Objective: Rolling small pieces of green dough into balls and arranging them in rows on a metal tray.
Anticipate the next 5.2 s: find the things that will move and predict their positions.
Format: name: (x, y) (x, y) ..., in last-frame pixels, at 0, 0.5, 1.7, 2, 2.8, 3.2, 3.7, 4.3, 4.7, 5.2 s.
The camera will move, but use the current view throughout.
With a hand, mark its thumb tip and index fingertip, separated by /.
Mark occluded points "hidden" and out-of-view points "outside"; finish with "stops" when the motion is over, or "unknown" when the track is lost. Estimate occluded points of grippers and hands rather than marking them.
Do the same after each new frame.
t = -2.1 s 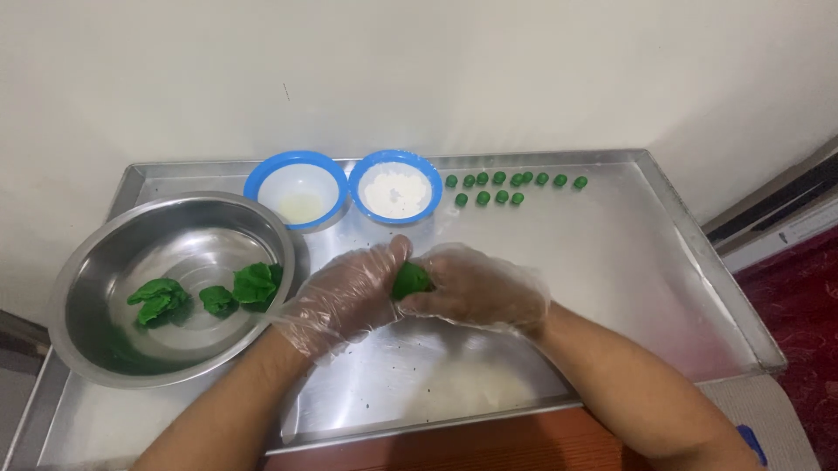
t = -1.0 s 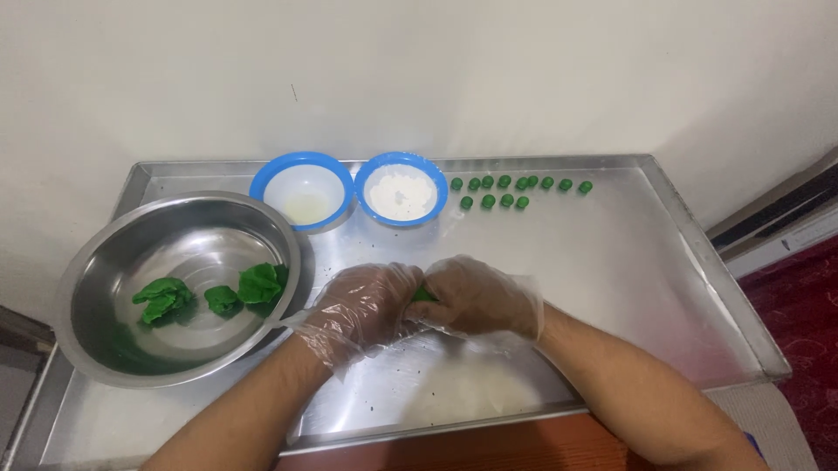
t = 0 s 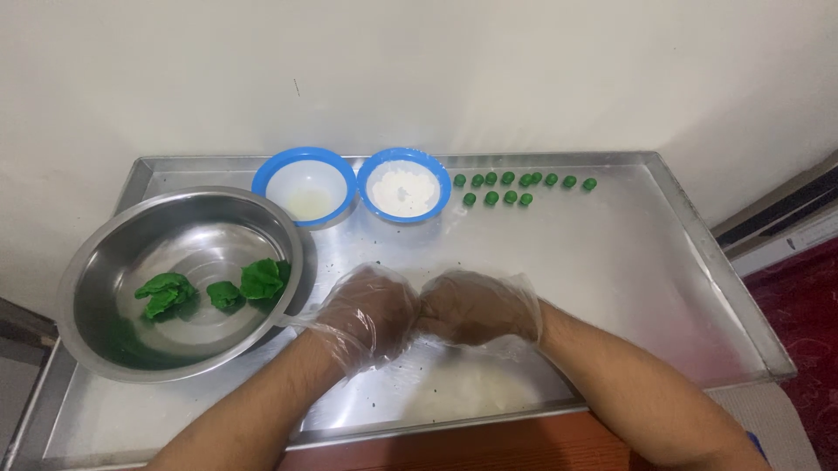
large lump of green dough: (411, 291) (406, 290) (413, 284) (411, 285) (388, 295) (387, 298) (362, 291) stops
small piece of green dough: hidden (438, 290) hidden hidden hidden (439, 258) (446, 257) (437, 286) (430, 306) (421, 333)
left hand: (415, 328)/(395, 325) (406, 309)/(398, 281) (418, 307)/(413, 278) (418, 307)/(411, 279) (399, 313)/(389, 301) (406, 311)/(394, 295) (423, 237)/(446, 259) (450, 264)/(450, 261) (416, 311)/(423, 313) (428, 354)/(433, 322)
right hand: (398, 323)/(432, 330) (427, 310)/(460, 302) (409, 299)/(441, 292) (414, 300)/(448, 304) (442, 305)/(465, 311) (426, 269)/(420, 266) (417, 270)/(419, 241) (410, 273)/(402, 239) (405, 325)/(402, 289) (410, 339)/(419, 312)

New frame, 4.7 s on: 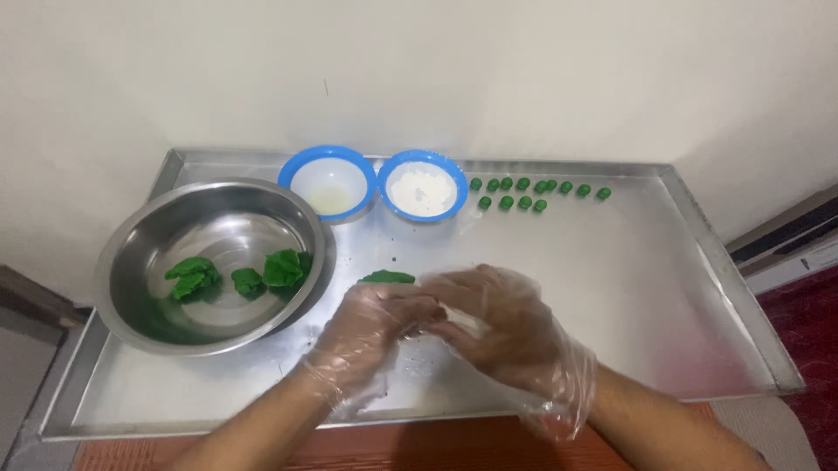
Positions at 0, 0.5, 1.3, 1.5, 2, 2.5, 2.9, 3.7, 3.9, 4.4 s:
small piece of green dough: (447, 301) (438, 326) (436, 332) (437, 338) (439, 339) (441, 349) (435, 345) (426, 337) stops
left hand: (434, 304)/(441, 306) (444, 347)/(448, 317) (429, 330)/(452, 339) (432, 341)/(450, 332) (435, 336)/(447, 328) (442, 357)/(456, 341) (443, 354)/(454, 342) (444, 344)/(466, 344) (445, 347)/(465, 339) (434, 334)/(467, 332)
right hand: (424, 316)/(422, 282) (427, 331)/(437, 305) (422, 340)/(432, 304) (423, 345)/(428, 312) (428, 335)/(427, 311) (423, 345)/(413, 318) (427, 348)/(417, 320) (424, 344)/(427, 320) (419, 354)/(423, 321) (418, 345)/(421, 320)

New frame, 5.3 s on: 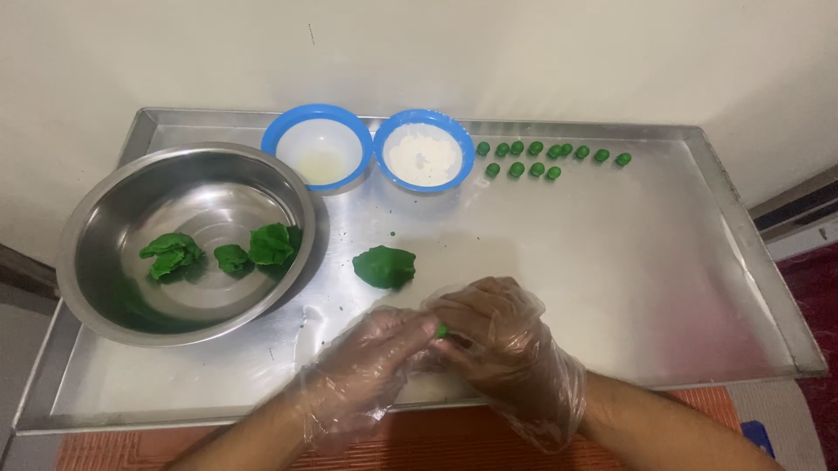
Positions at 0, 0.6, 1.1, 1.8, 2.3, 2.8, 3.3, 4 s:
left hand: (438, 325)/(461, 342) (443, 331)/(452, 346) (450, 337)/(457, 325) (450, 338)/(465, 314) (442, 333)/(468, 318) (441, 328)/(457, 323) (448, 345)/(465, 325) (445, 337)/(460, 314)
right hand: (425, 329)/(427, 310) (407, 340)/(428, 329) (416, 336)/(425, 308) (423, 326)/(423, 306) (423, 333)/(420, 307) (426, 327)/(429, 307) (427, 333)/(422, 308) (426, 329)/(416, 300)

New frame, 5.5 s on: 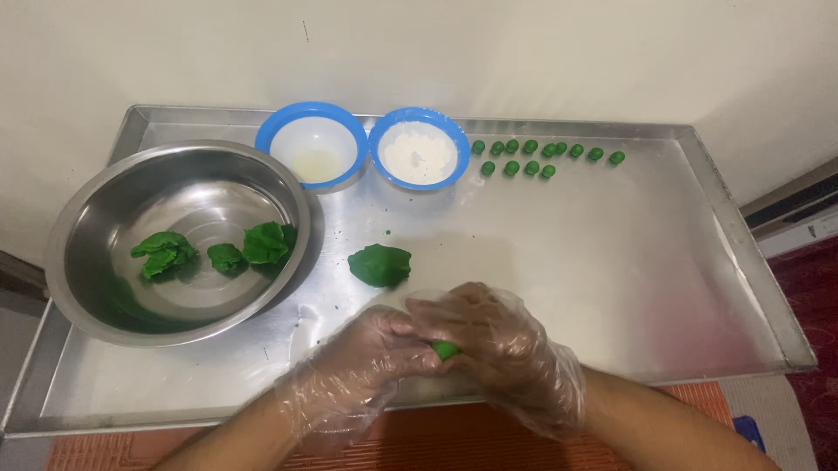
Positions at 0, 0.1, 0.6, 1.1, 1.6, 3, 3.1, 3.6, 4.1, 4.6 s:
small piece of green dough: (445, 349) (440, 342) (439, 336) (438, 329) (442, 336) (436, 336) (434, 328) (423, 324) (430, 328) (438, 332)
left hand: (444, 364)/(460, 341) (444, 357)/(454, 339) (440, 334)/(448, 323) (434, 330)/(452, 316) (439, 333)/(449, 310) (443, 348)/(458, 324) (439, 340)/(460, 323) (440, 334)/(455, 326) (440, 324)/(456, 317) (436, 329)/(468, 314)
right hand: (420, 355)/(414, 315) (426, 346)/(416, 304) (424, 332)/(418, 294) (430, 338)/(423, 301) (426, 333)/(417, 302) (417, 340)/(406, 311) (418, 334)/(417, 303) (417, 331)/(420, 309) (422, 328)/(430, 298) (417, 333)/(419, 301)

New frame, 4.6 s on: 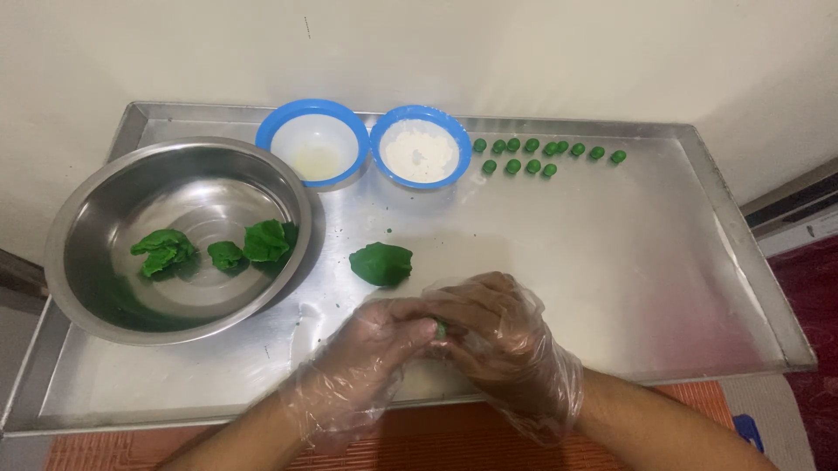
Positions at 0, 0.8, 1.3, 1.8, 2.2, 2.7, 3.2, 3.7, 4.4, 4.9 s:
left hand: (439, 327)/(470, 313) (437, 322)/(434, 350) (432, 320)/(458, 341) (443, 335)/(474, 322) (414, 320)/(416, 319) (358, 276)/(441, 275) (347, 298)/(434, 280) (328, 309)/(396, 294) (337, 308)/(414, 284) (321, 299)/(405, 270)
right hand: (419, 332)/(421, 300) (429, 335)/(433, 301) (427, 333)/(430, 304) (422, 341)/(417, 307) (424, 335)/(426, 315) (437, 302)/(433, 267) (392, 376)/(402, 303) (394, 383)/(376, 347) (399, 386)/(377, 349) (411, 358)/(421, 279)

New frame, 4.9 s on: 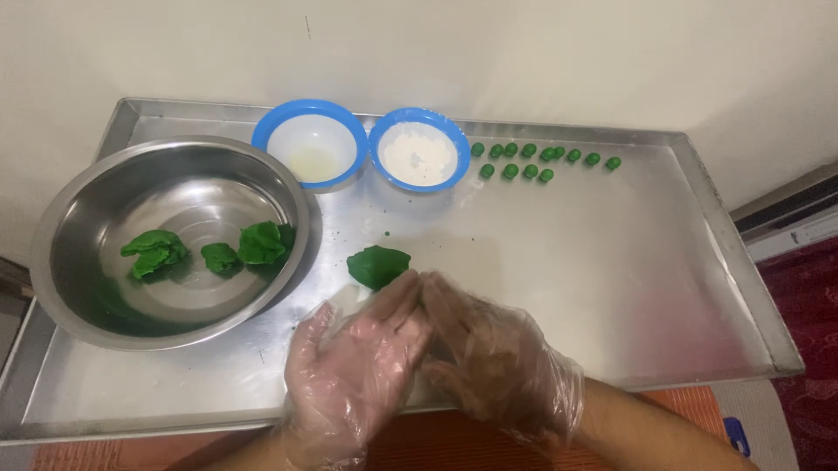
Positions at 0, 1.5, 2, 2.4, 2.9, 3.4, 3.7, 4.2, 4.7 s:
left hand: (326, 302)/(411, 273) (334, 292)/(416, 275) (344, 291)/(434, 283) (331, 296)/(419, 268) (348, 297)/(431, 283) (326, 303)/(407, 270) (354, 298)/(433, 286) (338, 299)/(417, 275) (406, 306)/(443, 309)
right hand: (414, 362)/(427, 282) (426, 343)/(426, 290) (401, 396)/(378, 367) (410, 357)/(426, 269) (393, 406)/(375, 356) (401, 388)/(392, 315) (396, 395)/(387, 321) (421, 345)/(405, 307) (429, 322)/(424, 281)

